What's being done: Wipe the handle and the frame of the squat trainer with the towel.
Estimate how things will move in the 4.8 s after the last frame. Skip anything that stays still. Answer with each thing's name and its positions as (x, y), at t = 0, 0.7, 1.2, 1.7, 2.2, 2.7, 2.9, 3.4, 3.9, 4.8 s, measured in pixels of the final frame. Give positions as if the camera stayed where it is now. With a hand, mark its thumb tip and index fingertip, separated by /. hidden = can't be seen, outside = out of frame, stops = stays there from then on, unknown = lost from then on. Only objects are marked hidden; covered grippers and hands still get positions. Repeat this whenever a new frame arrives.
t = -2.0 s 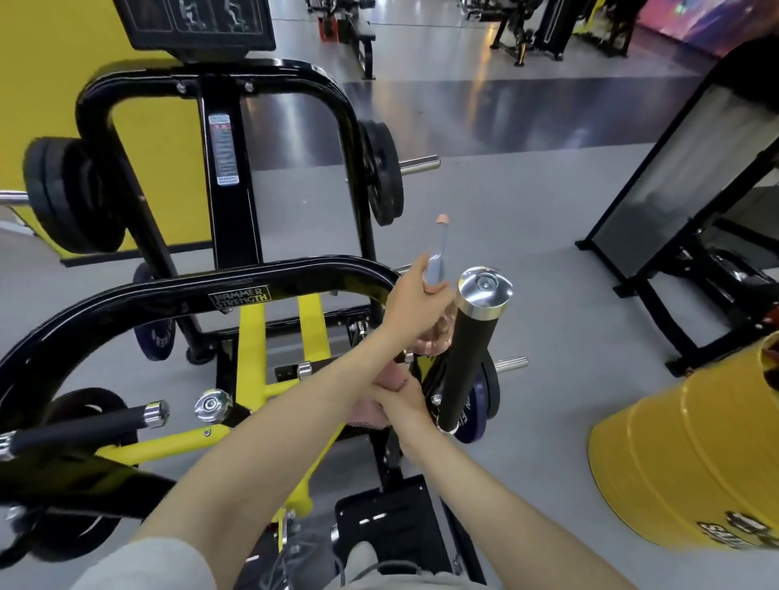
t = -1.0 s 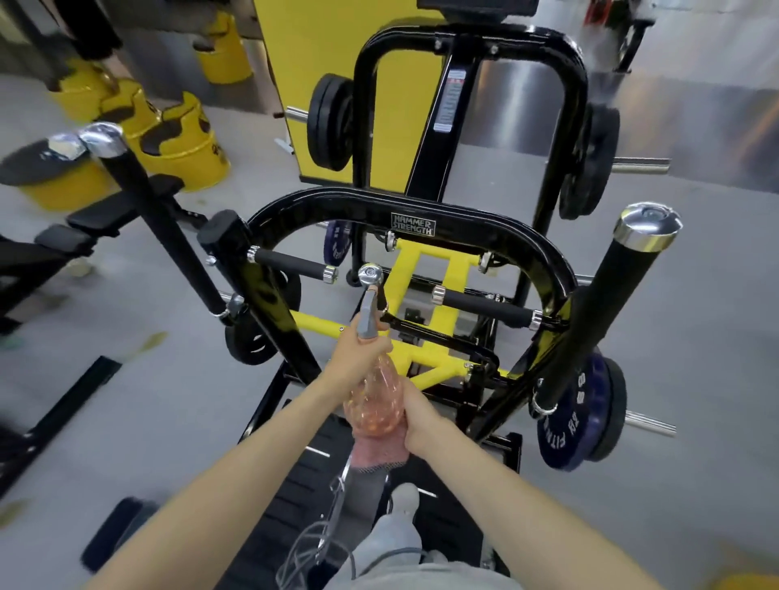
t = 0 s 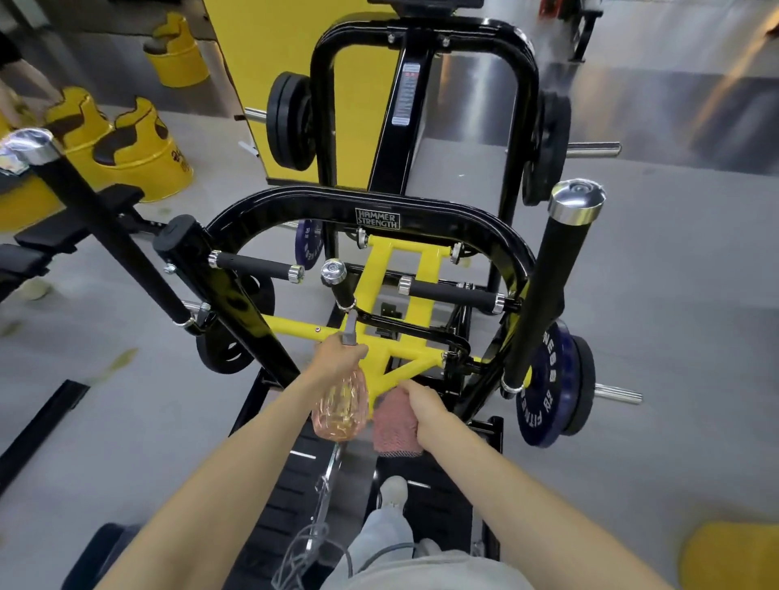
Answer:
pink translucent spray bottle: (341, 392) (401, 393) (490, 259) (572, 263) (576, 266) (575, 258) stops
pink towel: (396, 425) (441, 418) (443, 356) (448, 358) (455, 356) (442, 373) (430, 379) (401, 391) (360, 376) (292, 350)
left hand: (364, 353)/(356, 352) (434, 362)/(436, 349) (522, 223)/(517, 205) (603, 242)/(584, 214) (611, 250)/(600, 210) (497, 269)/(466, 225) (427, 333)/(407, 312) (397, 376)/(384, 379) (357, 352)/(360, 353) (292, 347)/(298, 344)
right hand: (399, 384)/(404, 390) (449, 381)/(452, 392) (450, 321)/(445, 332) (454, 326)/(451, 333) (465, 340)/(459, 327) (448, 359)/(477, 331) (425, 370)/(431, 358) (401, 379)/(398, 365) (375, 375)/(365, 360) (321, 348)/(327, 362)

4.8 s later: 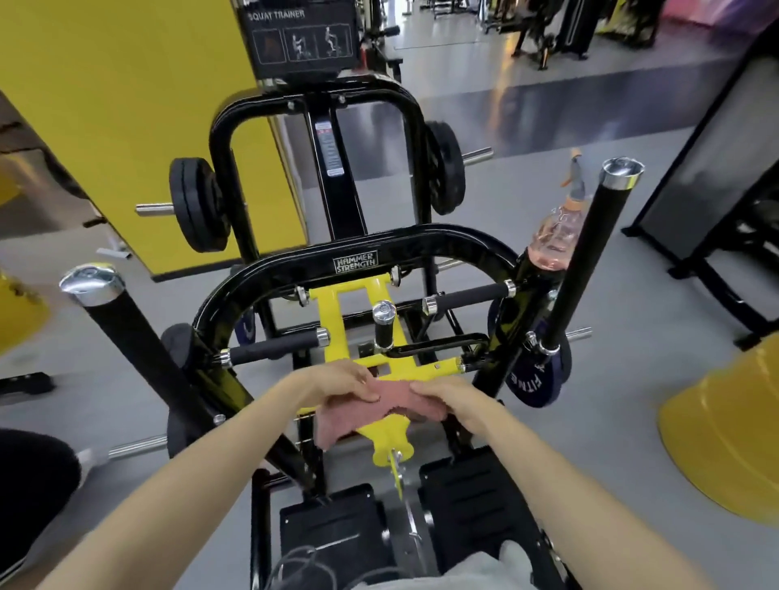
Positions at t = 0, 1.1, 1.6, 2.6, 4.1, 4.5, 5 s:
pink towel: (377, 405) (377, 378) (354, 293) (332, 317) (374, 299) (368, 307) (359, 326)
left hand: (381, 400)/(379, 396) (373, 361)/(384, 341) (347, 289)/(351, 293) (325, 319)/(333, 319) (363, 304)/(377, 301) (415, 315)/(408, 313) (368, 343)/(375, 337)
right hand: (406, 388)/(413, 399) (385, 369)/(381, 358) (421, 309)/(414, 317) (430, 334)/(418, 333) (413, 319)/(409, 318) (424, 326)/(415, 334) (422, 312)/(411, 320)

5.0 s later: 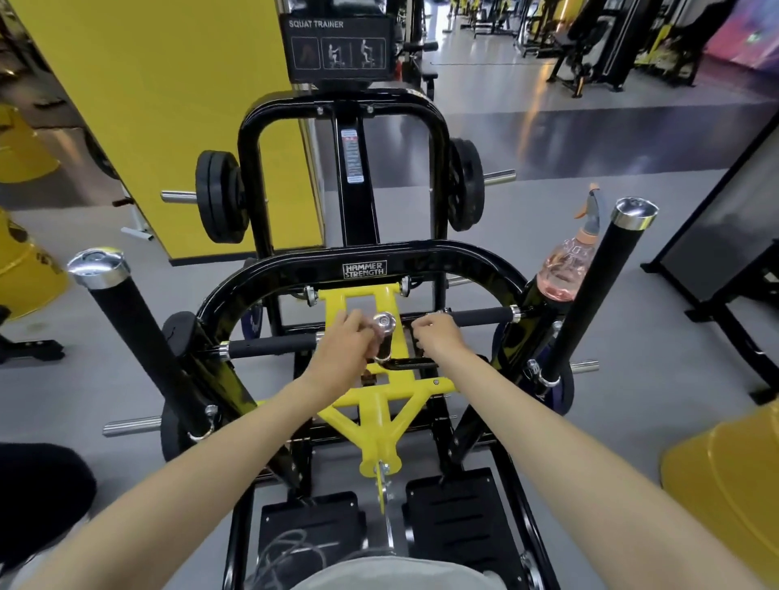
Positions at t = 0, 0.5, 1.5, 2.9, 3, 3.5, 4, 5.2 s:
pink towel: (357, 335) (346, 352) hidden (386, 362) (386, 359) (385, 307) (377, 338) (401, 304)
left hand: (363, 353)/(371, 348) (345, 343)/(351, 342) (370, 351)/(373, 357) (373, 349)/(379, 337) (374, 347)/(378, 332) (374, 306)/(391, 304) (379, 339)/(387, 334) (390, 273)/(391, 271)
right hand: (421, 329)/(409, 335) (392, 306)/(403, 295) (371, 288)/(373, 315) (353, 296)/(352, 315) (357, 291)/(351, 312) (392, 291)/(387, 299) (416, 340)/(406, 342) (400, 282)/(393, 286)

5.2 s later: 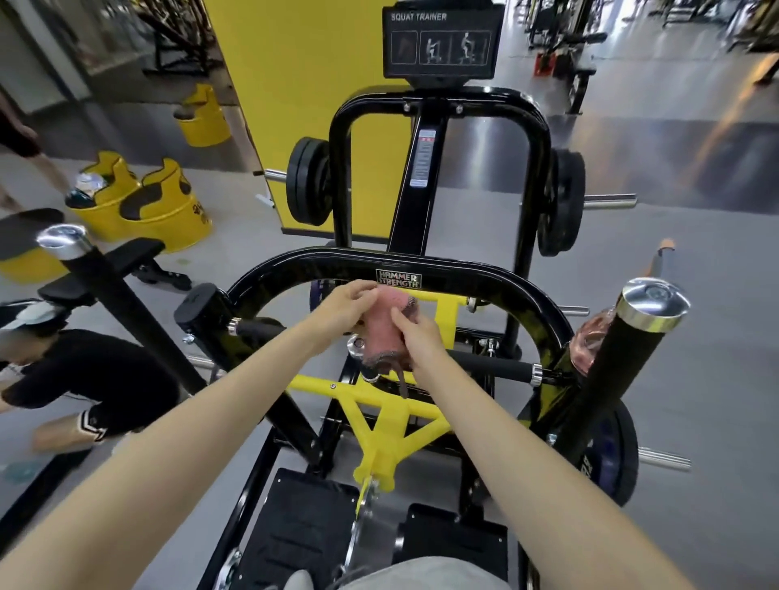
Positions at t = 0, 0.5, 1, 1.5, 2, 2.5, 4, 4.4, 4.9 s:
pink towel: (386, 328) (375, 371) (386, 368) (360, 386) (354, 386) (339, 389) (353, 416) (341, 404) (353, 390)
left hand: (377, 293)/(385, 291) (358, 313)/(364, 323) (358, 313)/(359, 326) (357, 318)/(363, 338) (363, 315)/(364, 358) (354, 373)/(361, 388) (363, 389)/(363, 395) (348, 382)/(348, 383) (353, 367)/(370, 370)
right hand: (391, 305)/(386, 307) (380, 347)/(373, 342) (390, 374)/(392, 366) (386, 361)/(382, 355) (377, 355)/(370, 358) (334, 385)/(326, 369) (353, 343)/(365, 336) stops

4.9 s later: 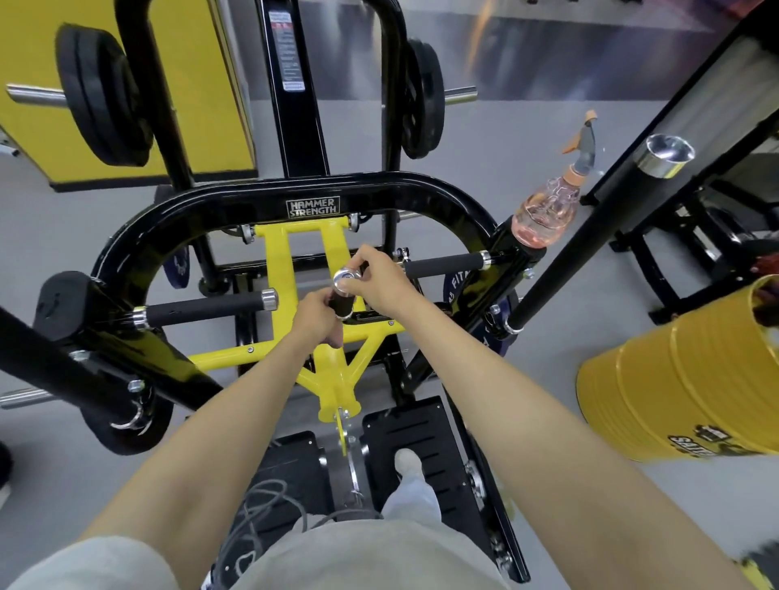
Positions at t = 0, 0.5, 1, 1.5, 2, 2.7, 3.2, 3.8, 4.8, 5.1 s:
pink towel: (335, 333) (343, 365) (373, 362) hidden hidden (426, 321) (431, 304) (353, 306) hidden hidden
left hand: (325, 311)/(345, 307) (339, 349)/(345, 350) (360, 346)/(366, 348) (370, 363)/(371, 337) (365, 314)/(360, 308) (449, 339)/(452, 322) (417, 351)/(423, 319) (360, 324)/(346, 321) (404, 304)/(400, 306) (362, 319)/(358, 320)
right hand: (336, 282)/(349, 274) (338, 279)/(348, 273) (336, 282)/(350, 275) (435, 323)/(431, 335) (450, 322)/(443, 310) (472, 334)/(473, 309) (457, 333)/(446, 304) (449, 328)/(444, 297) (447, 329)/(441, 295) (437, 328)/(428, 293)

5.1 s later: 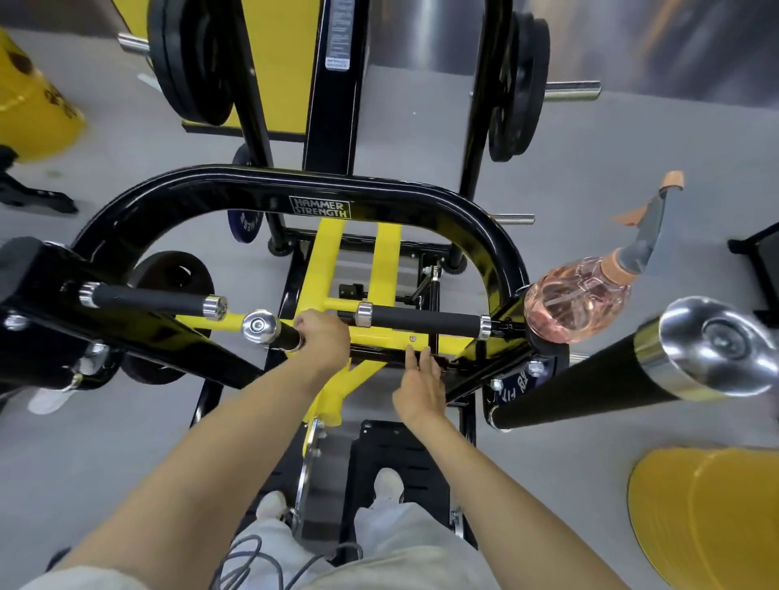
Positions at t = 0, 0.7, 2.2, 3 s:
pink towel: hidden (266, 363) (429, 386) (296, 368)
left hand: (319, 352)/(320, 349) (260, 348)/(264, 337) (419, 379)/(432, 376) (280, 363)/(290, 349)
right hand: (408, 387)/(415, 341) (401, 385)/(414, 344) (438, 392)/(449, 349) (388, 391)/(406, 347)

